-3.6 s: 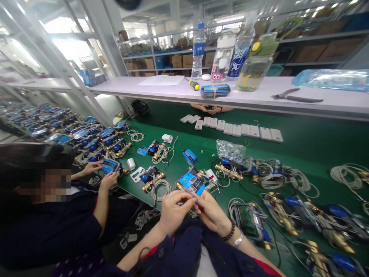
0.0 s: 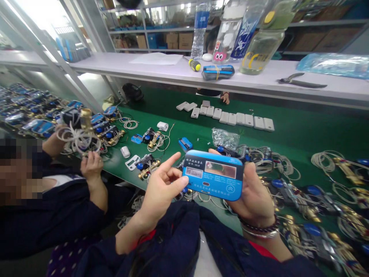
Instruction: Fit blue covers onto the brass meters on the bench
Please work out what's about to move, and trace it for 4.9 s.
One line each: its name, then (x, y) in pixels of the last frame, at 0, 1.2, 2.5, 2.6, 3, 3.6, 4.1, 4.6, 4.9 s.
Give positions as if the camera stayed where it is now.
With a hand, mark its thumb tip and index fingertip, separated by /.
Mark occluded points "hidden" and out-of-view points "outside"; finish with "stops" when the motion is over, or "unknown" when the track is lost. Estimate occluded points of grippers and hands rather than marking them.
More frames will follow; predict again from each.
blue faceplate cover: (213, 175) (194, 172) (226, 168) (224, 169) (195, 181) (214, 182) (220, 185) (194, 186) (193, 185)
brass meter with coiled cable: (185, 190) (185, 190) (179, 186) (179, 185) (190, 188) (193, 179) stops
left hand: (187, 178)/(178, 153) (177, 172)/(178, 175) unknown
right hand: (249, 159)/(207, 152) (199, 179)/(204, 158) (231, 179)/(232, 181) (229, 181)/(229, 182) (194, 191)/(202, 174) (211, 183)/(212, 179) (228, 188)/(230, 188) (204, 186)/(205, 185) (203, 185)/(204, 184)

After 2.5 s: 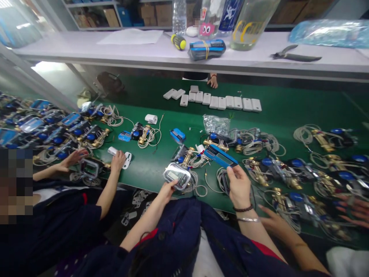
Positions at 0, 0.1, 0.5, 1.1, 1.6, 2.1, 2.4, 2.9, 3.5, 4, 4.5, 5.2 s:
blue faceplate cover: (220, 157) (218, 158) (191, 174) (210, 171) (215, 174) (191, 179) (190, 177) (190, 177) (189, 177) (189, 177) (189, 175) (187, 173)
brass meter with coiled cable: (177, 183) (177, 182) (190, 182) (192, 171) (190, 169) (188, 169) (187, 168) (187, 168) (188, 168) (187, 168) stops
right hand: (227, 168)/(228, 168) (225, 169)/(225, 170) (191, 184)/(197, 166) (207, 173)/(207, 168) (223, 176)/(225, 174) (201, 176)/(201, 175) (199, 176)/(200, 175) (199, 176)/(200, 174) (198, 176)/(198, 174) (198, 175)/(198, 173) (198, 174)/(198, 170) (197, 172)/(193, 170)

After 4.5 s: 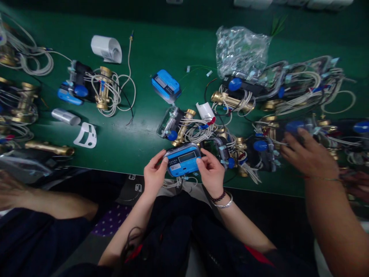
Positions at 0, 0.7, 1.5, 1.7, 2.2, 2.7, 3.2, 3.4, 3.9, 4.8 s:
blue faceplate cover: (183, 162) (181, 159) (181, 156) (180, 152) (155, 166) (162, 164) (162, 139) (151, 187) (130, 178) hidden
brass meter with coiled cable: (183, 158) (179, 158) (180, 153) (180, 150) (161, 158) (164, 162) (164, 135) (159, 162) (137, 168) (120, 149)
white label strip: (205, 112) (205, 112) (205, 112) (205, 112) (205, 112) (205, 112) (205, 112) (205, 112) (205, 112) (195, 109)
left hand: (167, 158)/(165, 151) (171, 162)/(166, 150) (180, 168)/(174, 150) (182, 163)/(165, 144) (139, 151)/(152, 152) (115, 218)/(118, 168) (158, 214)/(164, 185) (140, 205)/(143, 193) (8, 181)/(48, 163) (110, 154)/(104, 143)
right hand: (198, 160)/(199, 151) (197, 157)/(191, 151) (190, 157)/(192, 139) (181, 157)/(188, 138) (166, 183)/(170, 157) (181, 155)/(176, 139) (181, 138)/(177, 135) (161, 179)/(155, 154) (136, 166)/(133, 155) (202, 112)/(201, 110)

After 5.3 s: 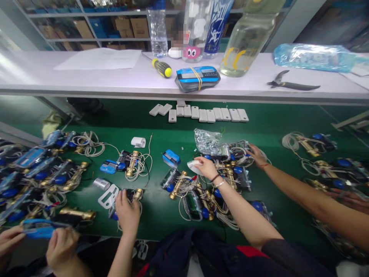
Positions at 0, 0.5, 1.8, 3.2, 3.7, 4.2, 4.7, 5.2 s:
white label strip: (195, 165) (193, 198) (184, 208) (198, 181) (195, 181) stops
blue faceplate cover: (171, 158) (171, 158) (171, 158) (185, 169) (215, 200) (204, 229) (223, 220) (200, 232)
left hand: (134, 198)/(128, 189) (184, 194)/(175, 183) (186, 214)/(187, 216) (179, 158)/(184, 150) (220, 237)/(212, 232) (221, 258)/(215, 259) (214, 263)/(216, 258) (181, 261)/(182, 265)
right hand: (195, 166)/(193, 161) (208, 213)/(202, 191) (203, 223)/(200, 215) (210, 190)/(205, 177) (225, 218)/(213, 210) (212, 260)/(200, 248) (222, 247)/(209, 235) (209, 231)/(205, 236)

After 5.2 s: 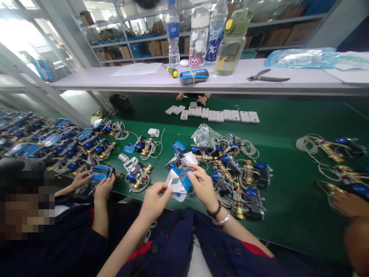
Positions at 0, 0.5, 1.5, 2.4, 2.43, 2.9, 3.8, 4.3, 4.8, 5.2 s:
blue faceplate cover: (185, 180) (178, 182) (197, 177) (194, 178) (194, 177) (190, 173) (232, 174) (194, 174) (198, 186) (187, 192)
brass meter with coiled cable: hidden hidden hidden hidden hidden hidden (193, 181) (183, 201) (186, 198) (189, 197)
left hand: (168, 189)/(169, 194) (172, 188)/(175, 190) (181, 178)/(173, 160) (179, 180)/(172, 162) (179, 180)/(172, 162) (176, 174)/(175, 176) (190, 184)/(194, 188) (176, 200)/(172, 198) (178, 196)/(174, 189) (175, 196)/(174, 191)
right hand: (189, 174)/(187, 180) (182, 187)/(180, 188) (231, 163)/(200, 154) (229, 166)/(197, 155) (229, 166)/(197, 155) (196, 182)/(195, 168) (241, 186)/(242, 189) (202, 181)/(202, 183) (206, 187)/(209, 185) (197, 191)/(199, 191)

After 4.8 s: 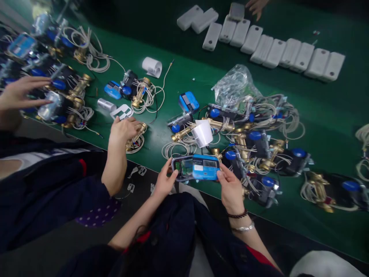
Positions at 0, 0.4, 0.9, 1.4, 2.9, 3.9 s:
blue faceplate cover: (206, 168) (189, 171) (188, 170) (188, 170) (188, 167) (186, 165)
left hand: (176, 170)/(171, 159) (172, 169)/(172, 161) (172, 169)/(172, 161) (172, 168)/(172, 161) (183, 178)/(179, 157) (179, 160)/(175, 153)
right hand: (217, 171)/(219, 164) (202, 170)/(204, 169) (201, 168)/(202, 166) (200, 168)/(202, 167) (196, 168)/(197, 153) (195, 157)/(192, 153)

